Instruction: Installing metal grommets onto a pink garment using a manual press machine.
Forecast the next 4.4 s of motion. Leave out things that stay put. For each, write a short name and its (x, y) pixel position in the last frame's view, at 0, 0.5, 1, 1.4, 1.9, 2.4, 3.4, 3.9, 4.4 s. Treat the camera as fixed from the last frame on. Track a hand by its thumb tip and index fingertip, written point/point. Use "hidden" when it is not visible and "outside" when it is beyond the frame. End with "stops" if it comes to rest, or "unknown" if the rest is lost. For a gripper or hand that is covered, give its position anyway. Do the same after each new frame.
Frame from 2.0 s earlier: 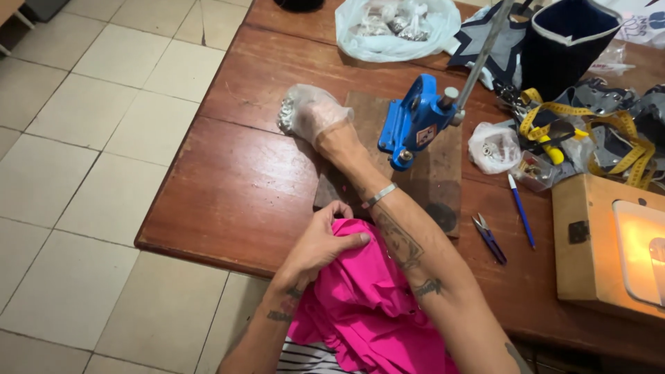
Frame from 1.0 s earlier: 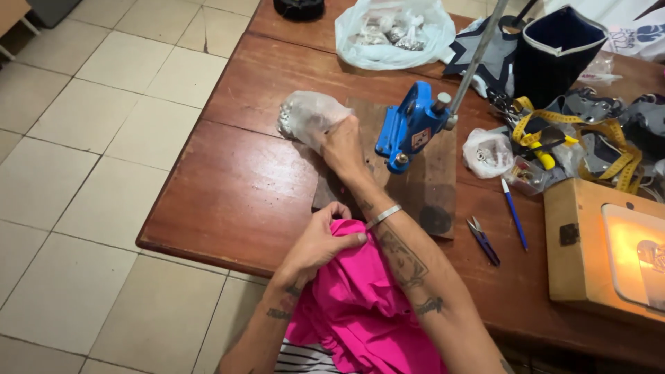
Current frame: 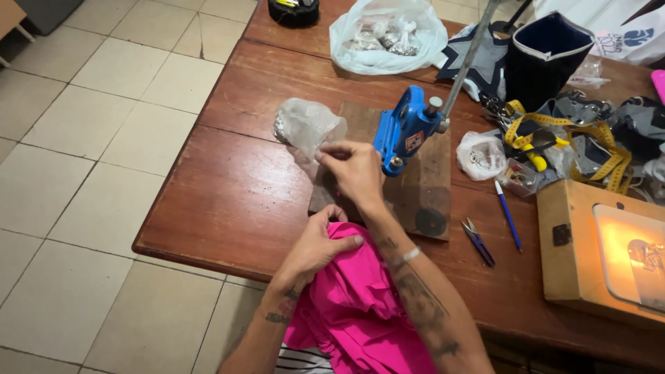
pink garment: (353, 303) (363, 304) (364, 301) (367, 301) (381, 273) (382, 250) stops
metal grommet: (317, 156) (411, 185) (393, 163) (398, 161) (398, 161) hidden hidden hidden hidden
left hand: (362, 242)/(347, 227) (362, 242)/(345, 228) (363, 241)/(345, 226) (366, 242)/(348, 227) (389, 204)/(370, 186) (385, 154)/(373, 147) (392, 167)/(394, 150) stops
right hand: (318, 156)/(320, 147) (406, 183)/(430, 172) (389, 164)/(417, 152) (395, 176)/(421, 163) (410, 209)/(400, 215) (398, 153)/(398, 157) (396, 148)/(399, 157) (394, 149)/(398, 155) (394, 146)/(394, 149)

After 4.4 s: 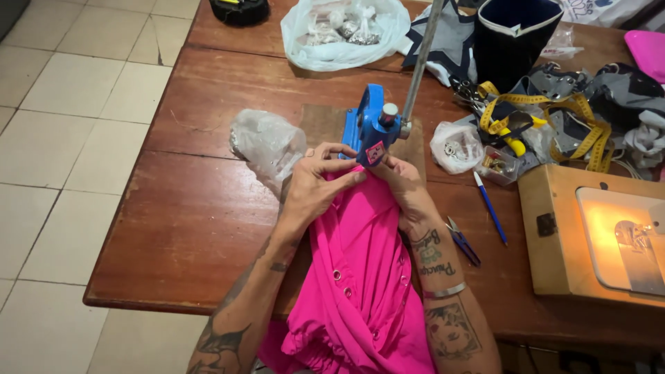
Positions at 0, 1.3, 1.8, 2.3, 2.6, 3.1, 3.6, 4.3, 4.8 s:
metal grommet washer: hidden hidden (481, 134) hidden hidden hidden hidden (361, 171) (359, 175)
right hand: (362, 159)/(363, 161) (451, 156)/(450, 148) (474, 143)/(480, 139) (384, 145)/(409, 127) (392, 144)/(394, 150) (386, 151)/(389, 146) (367, 171)/(375, 166) (354, 181)/(361, 173) (357, 177)/(363, 172)

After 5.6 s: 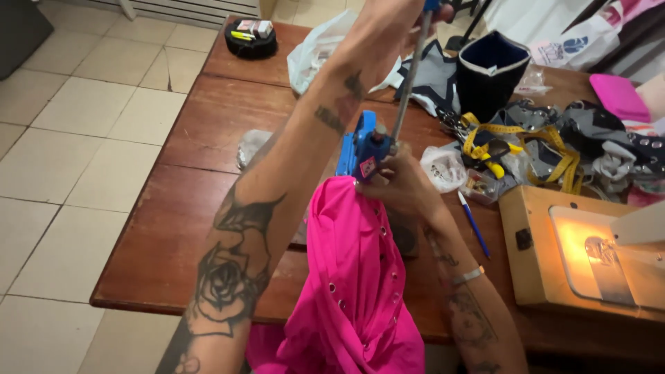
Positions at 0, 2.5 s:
right hand: (357, 184)/(364, 179) (368, 194)/(371, 174)

